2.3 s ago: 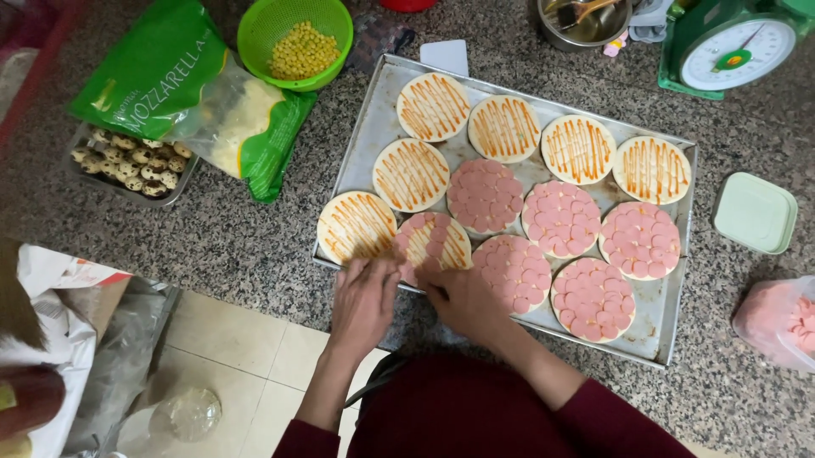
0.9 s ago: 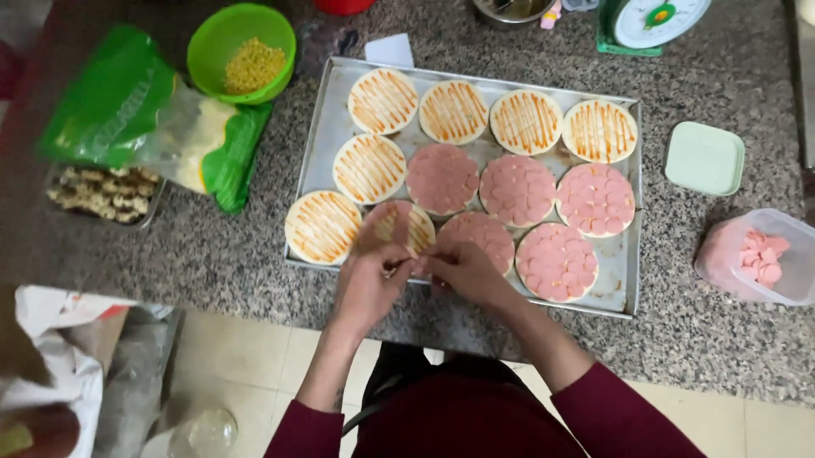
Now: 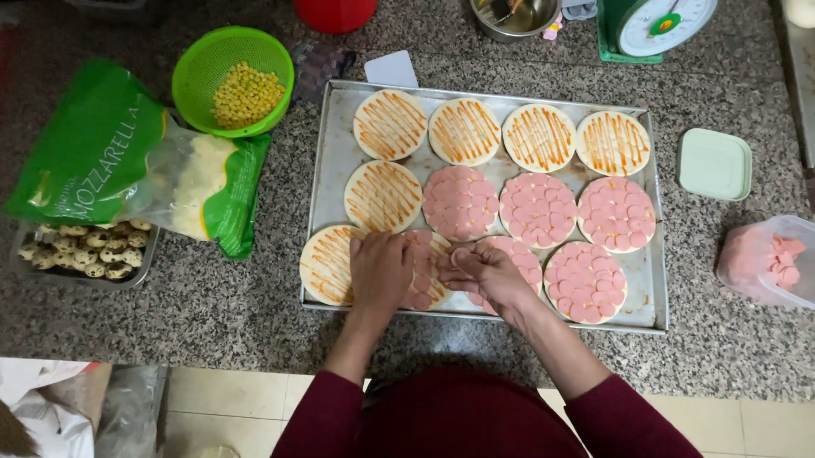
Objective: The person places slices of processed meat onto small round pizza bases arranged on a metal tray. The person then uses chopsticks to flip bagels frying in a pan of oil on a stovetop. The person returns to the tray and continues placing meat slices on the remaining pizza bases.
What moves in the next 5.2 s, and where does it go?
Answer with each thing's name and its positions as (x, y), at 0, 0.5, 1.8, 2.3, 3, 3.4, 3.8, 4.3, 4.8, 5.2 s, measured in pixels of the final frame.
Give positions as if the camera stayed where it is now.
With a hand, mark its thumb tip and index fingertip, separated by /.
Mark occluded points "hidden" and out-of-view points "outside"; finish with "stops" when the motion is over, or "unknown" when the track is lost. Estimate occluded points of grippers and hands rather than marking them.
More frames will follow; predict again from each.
handful of pink meat slices: (458, 260) (452, 259) (451, 261) (452, 263) (443, 272) (444, 276) (449, 262) (450, 263) (438, 277) (438, 271)
left hand: (414, 249)/(406, 252) (409, 243)/(399, 250) (414, 271)/(408, 276) (407, 266)/(400, 271) (440, 263)/(431, 264) (439, 263)/(432, 264) (404, 271)/(400, 271) (416, 282)/(407, 286) (427, 268)/(427, 256) (407, 261)/(401, 265)
right hand: (457, 254)/(448, 252) (453, 240)/(440, 247) (451, 254)/(447, 248) (454, 252)/(448, 249) (443, 258)/(431, 248) (439, 255)/(427, 258) (445, 251)/(439, 249) (452, 251)/(447, 251) (435, 261)/(430, 257) (435, 259)/(430, 259)

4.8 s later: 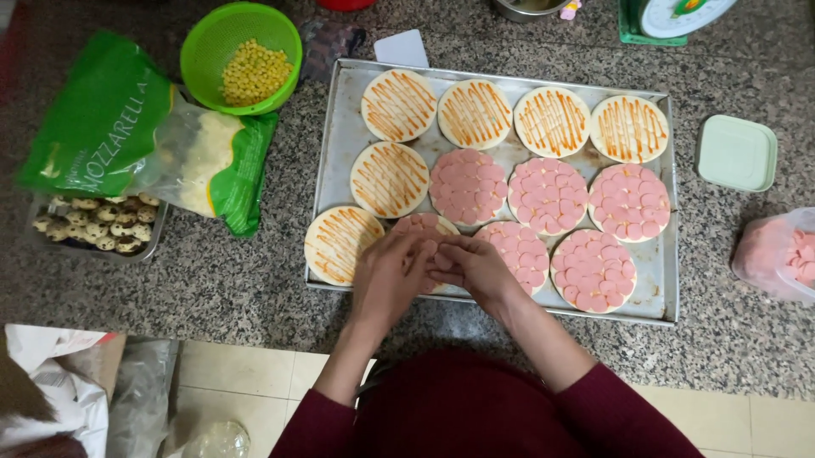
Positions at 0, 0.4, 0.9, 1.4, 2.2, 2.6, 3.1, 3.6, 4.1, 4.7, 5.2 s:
handful of pink meat slices: (441, 261) (441, 255) (445, 246) (431, 257) (442, 254) (435, 254) (493, 238) (488, 244) (487, 244) stops
left hand: (429, 250)/(430, 239) (409, 243)/(403, 247) (404, 244)/(399, 244) (429, 248)/(423, 248) (399, 258)/(394, 256) (424, 250)/(419, 248) (436, 225)/(435, 227) (446, 224)/(435, 233) (446, 220)/(434, 229) stops
right hand: (438, 244)/(433, 241) (438, 243)/(433, 243) (448, 243)/(442, 234) (430, 252)/(426, 242) (444, 249)/(437, 241) (440, 250)/(436, 246) (489, 231)/(482, 228) (489, 238)/(483, 230) (486, 237)/(483, 231) (485, 238)/(475, 239) (486, 237)/(476, 238)

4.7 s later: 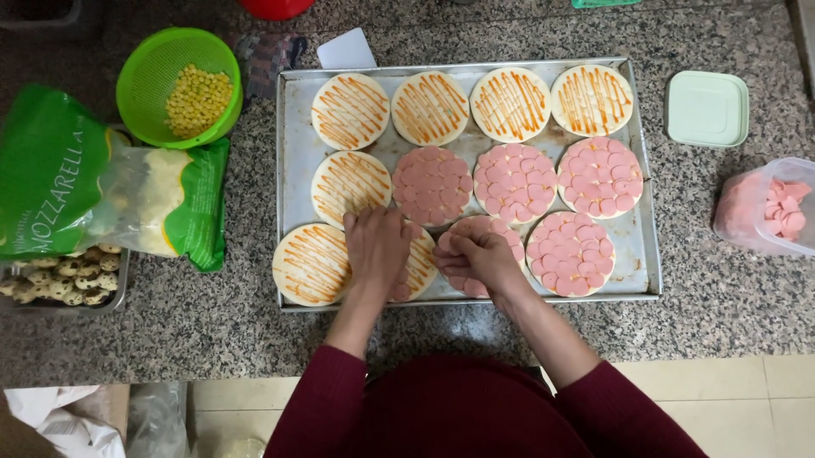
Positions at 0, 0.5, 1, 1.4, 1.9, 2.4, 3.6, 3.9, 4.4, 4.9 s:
handful of pink meat slices: (448, 247) (449, 245) (438, 257) (461, 242) (459, 241) (442, 257) (466, 244) (448, 257) hidden hidden
left hand: (410, 227)/(400, 229) (411, 226)/(402, 232) (436, 253)/(428, 252) (429, 245)/(423, 249) (422, 236)/(414, 245) (440, 252)/(426, 257) (429, 252)/(419, 252) (443, 252)/(433, 257) (426, 273)/(416, 284) (427, 269)/(415, 285)

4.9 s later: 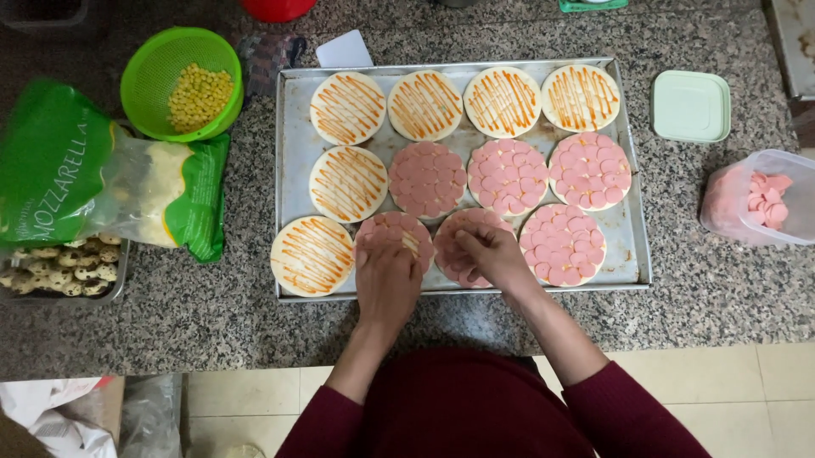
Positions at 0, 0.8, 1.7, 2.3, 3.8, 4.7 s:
handful of pink meat slices: hidden hidden outside (765, 189) (805, 189) (554, 233)
left hand: (421, 259)/(409, 274) (481, 216)/(465, 217) (755, 271)/(802, 228) (732, 245)/(752, 234) (748, 227)/(750, 212) (558, 219)/(547, 218)
right hand: (459, 235)/(454, 234) (532, 233)/(519, 232) (813, 169)/(763, 159) (766, 188)/(773, 171) (814, 162)/(784, 169) (548, 194)/(536, 217)

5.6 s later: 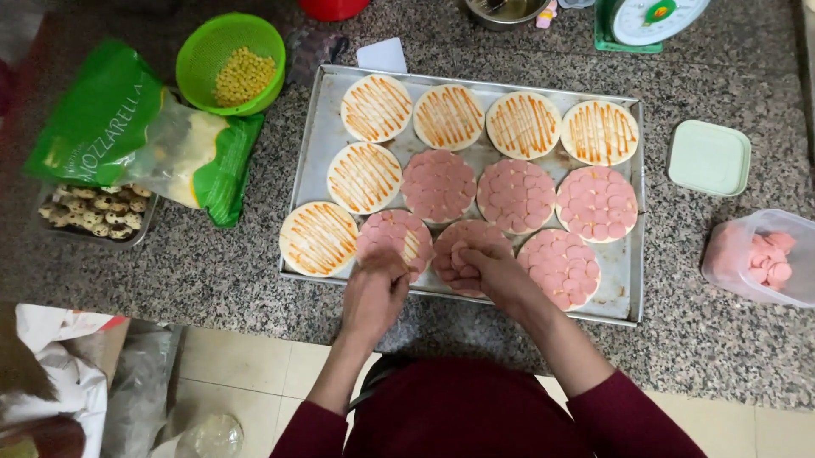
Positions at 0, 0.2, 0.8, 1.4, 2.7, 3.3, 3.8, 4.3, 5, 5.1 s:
handful of pink meat slices: (462, 258) (462, 261) (447, 263) (450, 255) (453, 253) (453, 250) (447, 252) stops
left hand: (410, 274)/(410, 274) (406, 273)/(398, 278) (418, 264)/(409, 265) (391, 227)/(388, 230) (396, 229)/(388, 236) (407, 237)/(397, 243) (435, 239)/(434, 235) (433, 243)/(427, 240) (424, 232)/(424, 226) (424, 235)/(425, 226)
right hand: (463, 254)/(453, 251) (459, 252)/(449, 254) (441, 263)/(437, 259) (442, 246)/(434, 246) (448, 237)/(441, 244) (447, 239)/(447, 238) (447, 226)/(439, 237) (442, 225)/(436, 238) (434, 235)/(438, 250) (433, 236)/(438, 249)

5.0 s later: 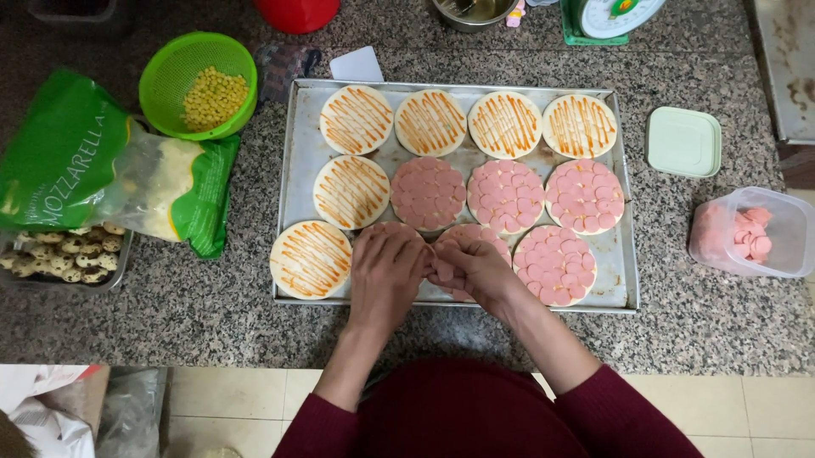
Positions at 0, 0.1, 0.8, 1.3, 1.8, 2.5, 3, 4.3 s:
handful of pink meat slices: (444, 266) (444, 266) (452, 261) (439, 268) (460, 263) (461, 261) (569, 278) hidden
left hand: (426, 247)/(425, 241) (427, 249)/(427, 241) (413, 250)/(415, 251) (426, 268)/(424, 263) (396, 263)/(393, 266) (402, 266)/(391, 278) (456, 268)/(447, 282) outside
right hand: (435, 247)/(440, 262) (434, 248)/(440, 261) (443, 241)/(436, 253) (428, 257)/(440, 272) (452, 242)/(442, 262) (468, 230)/(459, 266) (603, 260)/(555, 263) outside

